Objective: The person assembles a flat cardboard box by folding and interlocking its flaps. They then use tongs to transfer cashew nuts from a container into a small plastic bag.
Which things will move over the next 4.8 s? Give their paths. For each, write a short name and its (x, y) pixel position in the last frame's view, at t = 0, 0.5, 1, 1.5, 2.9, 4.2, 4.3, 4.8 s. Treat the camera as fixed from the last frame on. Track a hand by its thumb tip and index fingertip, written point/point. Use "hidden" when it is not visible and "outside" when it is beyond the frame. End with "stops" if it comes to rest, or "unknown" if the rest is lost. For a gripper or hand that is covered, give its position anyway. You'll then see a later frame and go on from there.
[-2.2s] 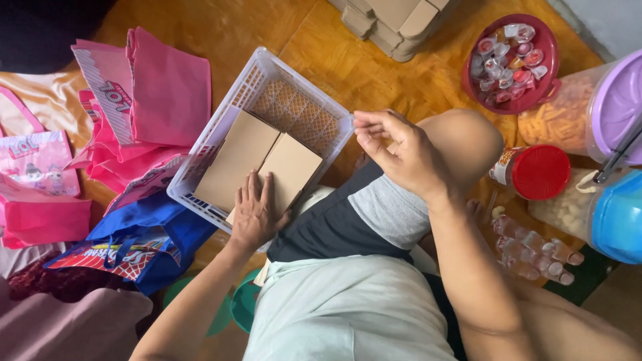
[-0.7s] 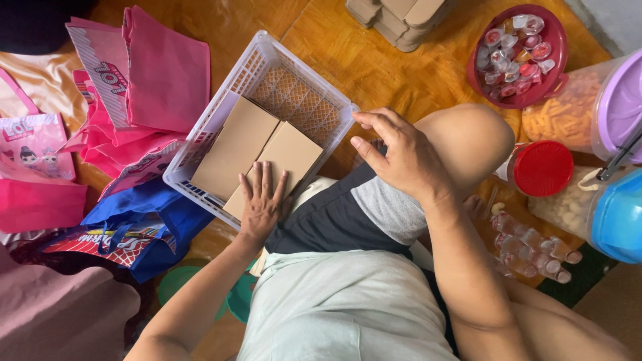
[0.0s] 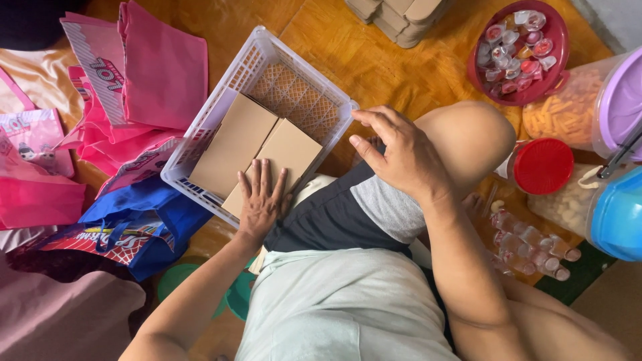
folded brown cardboard snack box: (274, 169) (274, 170) (275, 172) (276, 171) (266, 168) (263, 165) stops
left hand: (292, 197)/(287, 169) (300, 198)/(289, 168) (296, 197)/(297, 173) (291, 196)/(289, 163) (292, 189)/(286, 176) (279, 187)/(278, 174) (277, 185)/(275, 175) (285, 187)/(262, 144)
right hand: (353, 138)/(351, 114) (351, 140)/(348, 115) (355, 148)/(351, 122) (360, 151)/(356, 125) stops

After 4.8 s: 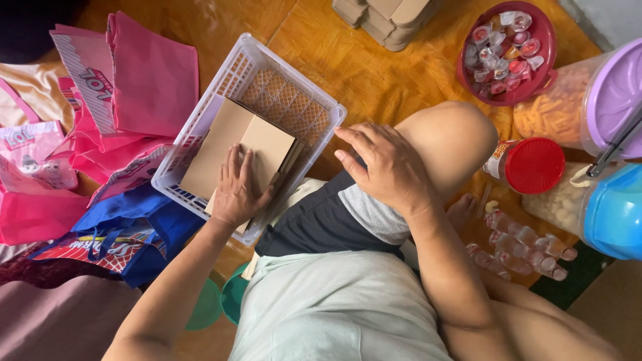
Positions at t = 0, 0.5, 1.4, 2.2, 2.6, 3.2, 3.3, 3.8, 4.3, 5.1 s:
folded brown cardboard snack box: (250, 170) (249, 170) (244, 153) (451, 146) (466, 146) (511, 145) (496, 148) (484, 146) (481, 146) (477, 137)
left hand: (274, 191)/(250, 149) (273, 192)/(249, 150) (265, 189)/(236, 129) (435, 205)/(500, 118) (505, 164)/(510, 117) (538, 118)/(540, 100) (542, 121)/(544, 102) (528, 134)/(534, 112) (528, 136)/(533, 114) (479, 180)/(507, 142)
right hand: (337, 152)/(333, 130) (338, 152)/(333, 128) (337, 149)/(333, 124) (595, 159)/(552, 120) (561, 177)/(543, 149) (544, 170)/(555, 178) (503, 161)/(516, 142) (470, 159)/(488, 137) (468, 152)/(507, 118) (622, 184)/(600, 145)

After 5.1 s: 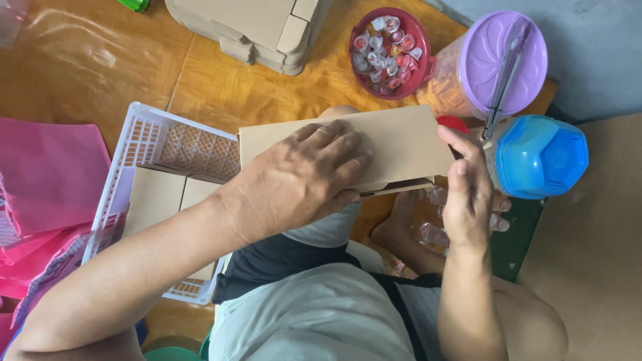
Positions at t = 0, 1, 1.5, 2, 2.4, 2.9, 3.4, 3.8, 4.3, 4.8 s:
folded brown cardboard snack box: (346, 155) (341, 160) (341, 159) (340, 160) (340, 159) (340, 159) (340, 155) (342, 155) (321, 155) (268, 205)
left hand: (358, 193)/(367, 155) (347, 209)/(377, 166) (346, 205)/(377, 165) (353, 225)/(380, 170) (336, 202)/(381, 175) (336, 201)/(381, 174) (343, 201)/(378, 171) (343, 187)/(323, 109) (313, 184)/(302, 124) (240, 163)/(172, 57)
right hand: (461, 165)/(447, 132) (421, 169)/(435, 134) (418, 170)/(434, 133) (415, 170)/(435, 133) (413, 169)/(438, 132) (395, 180)/(395, 150) (374, 184)/(392, 151) (376, 179)/(380, 181) (342, 171)/(355, 134) (283, 193)/(272, 146)

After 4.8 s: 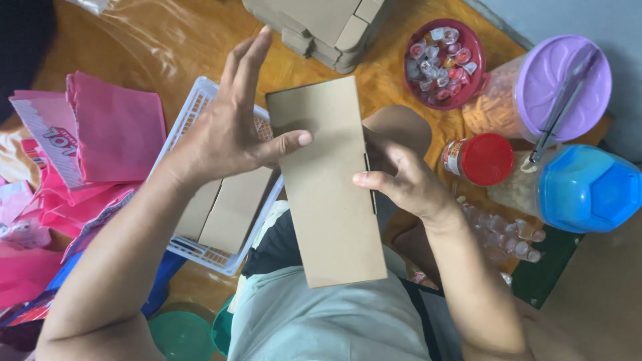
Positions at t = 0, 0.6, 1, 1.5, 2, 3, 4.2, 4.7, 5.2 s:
folded brown cardboard snack box: (327, 183) (300, 226) (259, 220) (187, 201) (229, 210) (246, 214) (273, 170) stops
die-cut cardboard box blank: (323, 10) (323, 10) (323, 10) (323, 10) (323, 10) (323, 10) (323, 10) outside outside
left hand: (310, 138)/(270, 31) (295, 226)/(295, 172) (260, 209)/(261, 188) (188, 193)/(188, 174) (228, 207)/(223, 193) (227, 205)/(211, 200) (310, 53)/(324, 20) (303, 48)/(315, 15) outside
right hand: (343, 174)/(336, 129) (299, 202)/(297, 175) (280, 208)/(268, 189) (287, 139)/(277, 114) (317, 157)/(311, 136) (517, 218)/(514, 195) (485, 199)/(481, 171) (480, 173)/(475, 146) (480, 164)/(475, 140)

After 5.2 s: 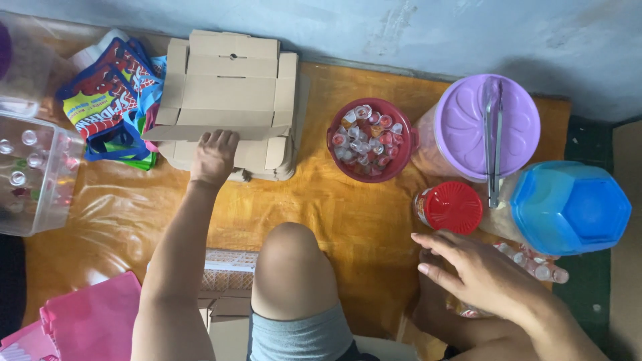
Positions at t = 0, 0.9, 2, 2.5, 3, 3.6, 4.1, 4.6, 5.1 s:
die-cut cardboard box blank: (227, 94) (484, 216) (585, 305) (515, 285) (511, 271) (499, 271) (487, 256) (493, 266) (506, 269)
left hand: (219, 149)/(232, 144) (401, 257)/(407, 249) (424, 124)/(424, 97) (364, 146)/(377, 116) (412, 157)/(403, 138) (400, 155)/(401, 132) (379, 108)/(376, 82) (413, 105)/(402, 108) (458, 174)/(426, 150)
right hand: (423, 269)/(414, 235) (589, 196)/(500, 165) outside outside outside/(637, 184) (618, 206)/(618, 177) (616, 201)/(621, 168) outside/(632, 165) (632, 193)/(591, 182)

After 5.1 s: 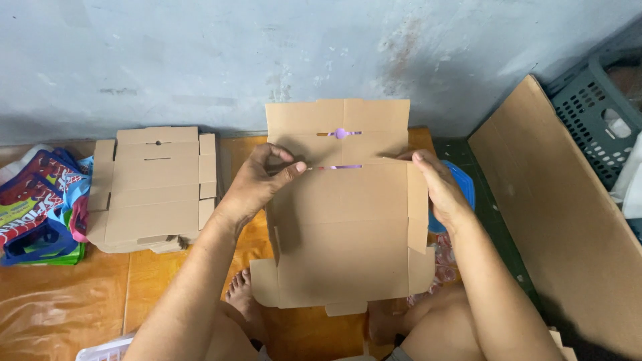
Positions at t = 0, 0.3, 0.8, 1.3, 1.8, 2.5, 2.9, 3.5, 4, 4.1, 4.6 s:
die-cut cardboard box blank: (343, 211) (339, 209) (334, 207) (335, 215) (332, 220) (332, 223) (335, 226) (337, 222) (339, 220) (340, 220) (334, 219)
left hand: (306, 165)/(290, 161) (303, 167)/(290, 159) (298, 155)/(252, 133) (301, 158)/(279, 153) (297, 161)/(275, 157) (302, 162)/(277, 156) (298, 163)/(276, 158) (276, 167)/(277, 151) (290, 159)/(279, 133) (284, 161)/(272, 138) (277, 156)/(268, 136)
right hand: (410, 154)/(397, 157) (400, 162)/(393, 163) (400, 154)/(403, 142) (397, 153)/(397, 153) (403, 142)/(395, 138) (429, 128)/(395, 139) (424, 141)/(399, 148) (411, 147)/(398, 152) (412, 155)/(402, 154) (409, 155)/(399, 150) (400, 157)/(391, 128)

